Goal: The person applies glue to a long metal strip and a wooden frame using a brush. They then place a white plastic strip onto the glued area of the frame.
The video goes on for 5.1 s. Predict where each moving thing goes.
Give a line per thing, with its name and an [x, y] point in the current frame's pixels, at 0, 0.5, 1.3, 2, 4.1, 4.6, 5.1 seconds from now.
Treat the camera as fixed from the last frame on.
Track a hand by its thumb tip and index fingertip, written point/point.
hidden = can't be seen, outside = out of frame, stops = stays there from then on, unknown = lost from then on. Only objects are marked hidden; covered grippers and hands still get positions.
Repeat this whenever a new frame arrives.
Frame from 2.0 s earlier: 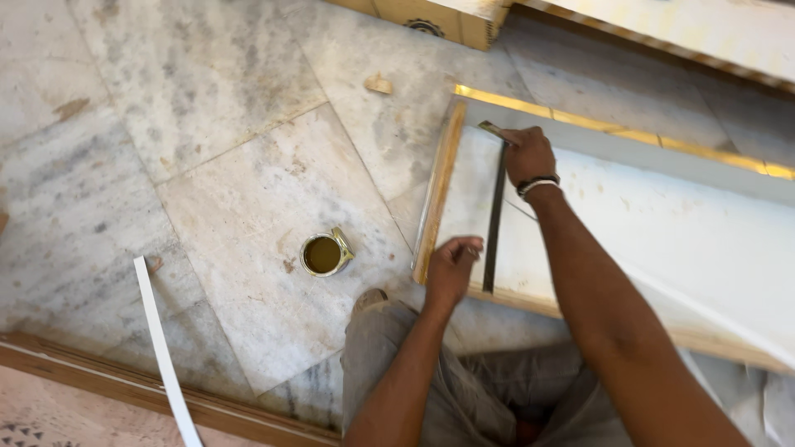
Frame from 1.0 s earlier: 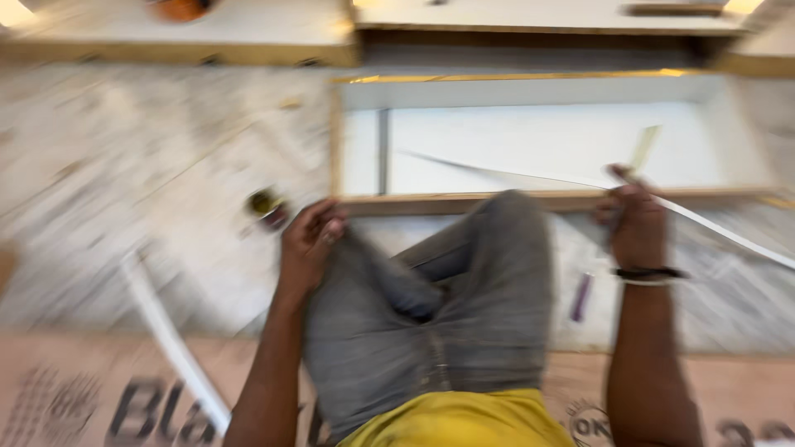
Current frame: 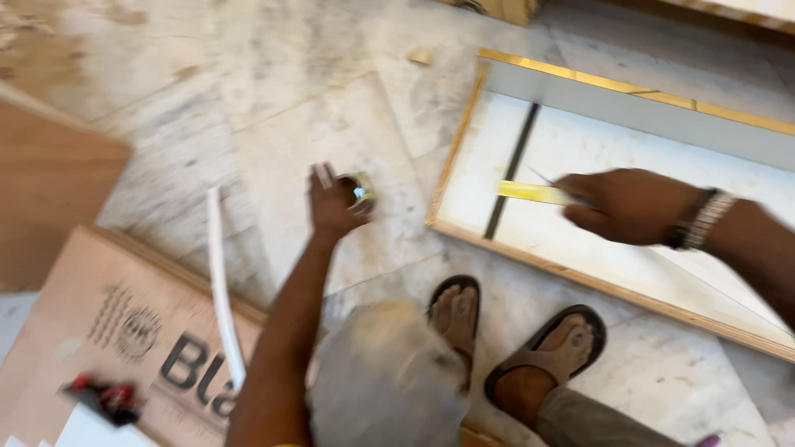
small open glue tin: [355, 194] [333, 198] [536, 121] [766, 213] hidden hidden hidden
glue-stained spreader strip: [542, 194] [571, 76] outside outside hidden hidden hidden
white edge banding strip with grey back: [221, 292] [221, 292] hidden hidden [310, 282] [290, 218] [266, 144]
left hand: [368, 215]/[322, 168] [366, 197]/[325, 162] [573, 188]/[610, 61] outside [286, 422]/[287, 408] unknown
right hand: [560, 213]/[551, 182] [582, 113]/[570, 110] outside outside unknown

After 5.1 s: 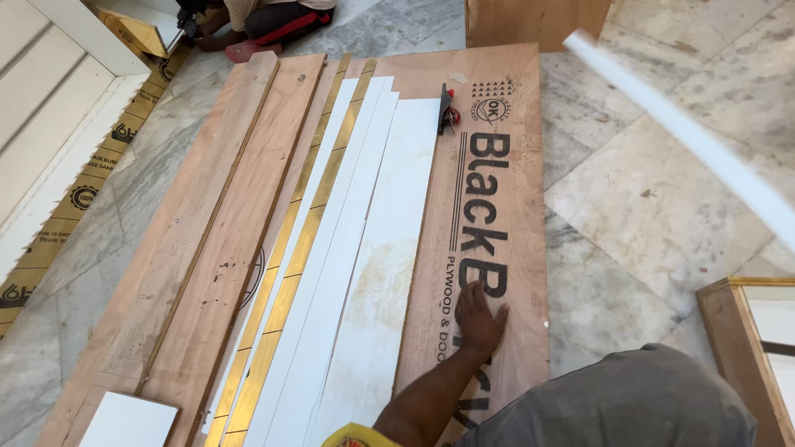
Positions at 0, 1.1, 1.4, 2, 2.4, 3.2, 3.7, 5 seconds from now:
white edge banding strip with grey back: [696, 143] [661, 246] outside outside outside outside outside outside
left hand: [507, 305]/[480, 279] [554, 263]/[537, 240] [763, 277]/outside outside [740, 327]/[745, 309] outside outside outside
right hand: [751, 339]/[743, 331] outside outside outside outside outside outside outside

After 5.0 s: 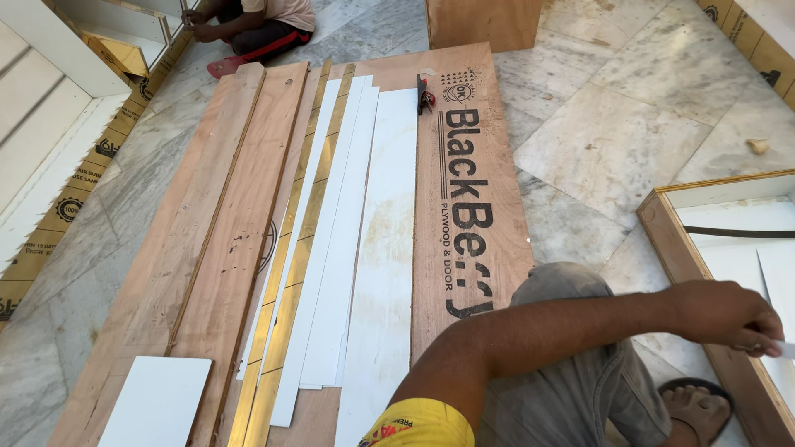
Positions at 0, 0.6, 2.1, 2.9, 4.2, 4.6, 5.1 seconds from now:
left hand: [775, 356]/[768, 352] outside unknown
right hand: [730, 348]/[717, 346] [723, 300]/[705, 301] unknown

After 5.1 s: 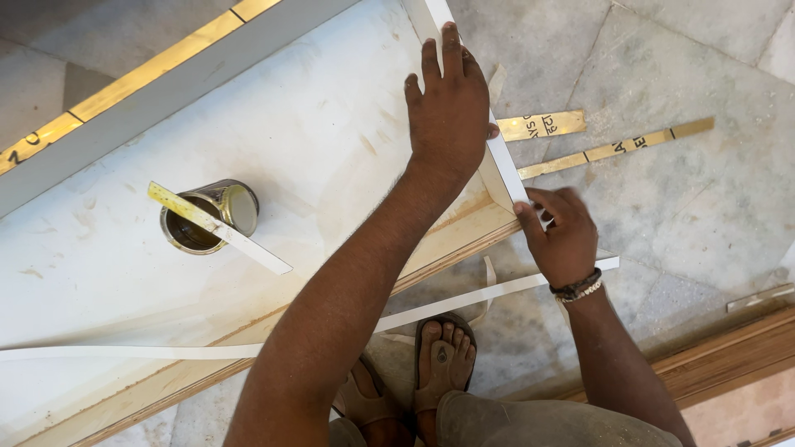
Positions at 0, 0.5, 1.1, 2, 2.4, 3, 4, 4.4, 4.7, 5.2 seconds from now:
white edge banding strip with grey back: [499, 151] [484, 105] [470, 90] [471, 116] [481, 148] [478, 150] [474, 119] [444, 86] stops
left hand: [494, 132]/[457, 51] [493, 123]/[454, 48] [473, 64]/[424, 19] [474, 103]/[419, 3] [478, 145]/[436, 51] [475, 145]/[429, 55] [498, 186]/[454, 91] [485, 157]/[473, 113] [501, 177]/[482, 118] [505, 189]/[477, 116]
right hand: [515, 205]/[527, 191] [507, 149]/[512, 144] [503, 158]/[504, 148] [495, 159]/[500, 156] [506, 189]/[508, 180] [512, 208]/[513, 194] [512, 209]/[515, 195] [522, 229]/[523, 207] [524, 227]/[522, 222] [520, 217]/[512, 226]

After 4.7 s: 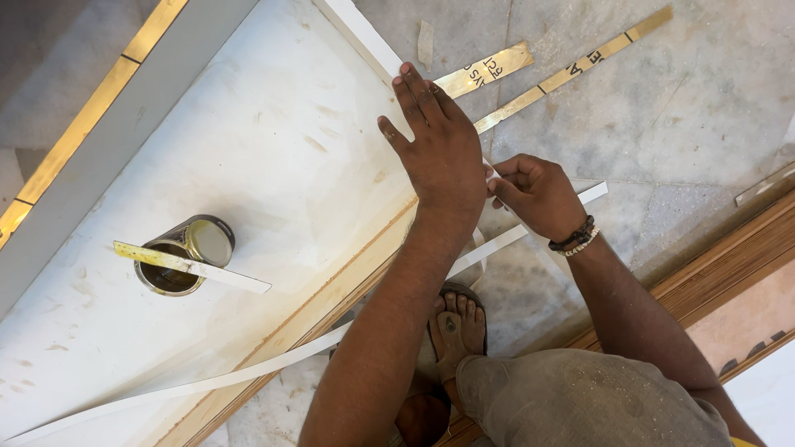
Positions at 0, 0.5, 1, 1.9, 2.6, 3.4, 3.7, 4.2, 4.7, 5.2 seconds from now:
glue-stained spreader strip: [191, 267] [191, 267] [191, 267] [191, 267] [198, 228] [204, 196] [183, 191] [186, 219] [201, 203] [204, 203]
white edge banding strip with grey back: [381, 52] [384, 54] [378, 55] [351, 42] [187, 125] outside outside outside outside outside
grey-backed edge banding offcut: hidden hidden [517, 261] [536, 257] stops
left hand: [458, 135]/[422, 78] [467, 147]/[419, 76] [470, 156]/[417, 79] [325, 294]/[282, 212] [2, 288]/outside outside outside outside outside outside
right hand: [493, 183]/[491, 178] [490, 172]/[484, 184] [487, 173]/[479, 176] [410, 139]/[433, 104] [305, 204]/[320, 194] [230, 229]/[243, 202] [218, 191]/[229, 184] [189, 209]/[192, 207] [228, 218]/[230, 196] [219, 200]/[229, 208]

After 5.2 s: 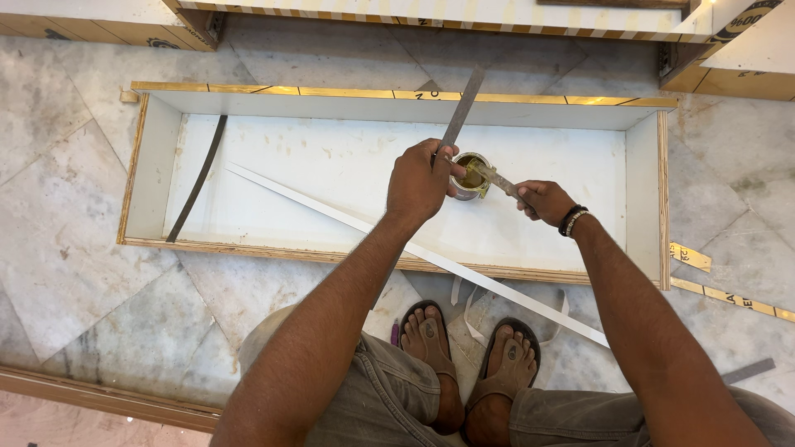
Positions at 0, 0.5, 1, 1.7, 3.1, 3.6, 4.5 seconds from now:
glue-stained spreader strip: [501, 183] [504, 180] [506, 180] [520, 51] [577, 172] [680, 87] [660, 101]
white edge banding strip with grey back: [441, 154] [446, 152] [440, 154] [453, 175] [490, 188] [502, 212] [499, 217]
left hand: [447, 148]/[454, 156] [452, 149]/[457, 157] [448, 146]/[456, 153] [470, 127]/[489, 133] [512, 158]/[530, 164] [532, 178]/[549, 187] [529, 179]/[543, 190]
right hand: [519, 187]/[509, 196] [514, 181]/[504, 200] [517, 177]/[500, 204] [536, 99]/[532, 63] [614, 175]/[594, 188] [700, 121]/[706, 88] [677, 141]/[676, 106]

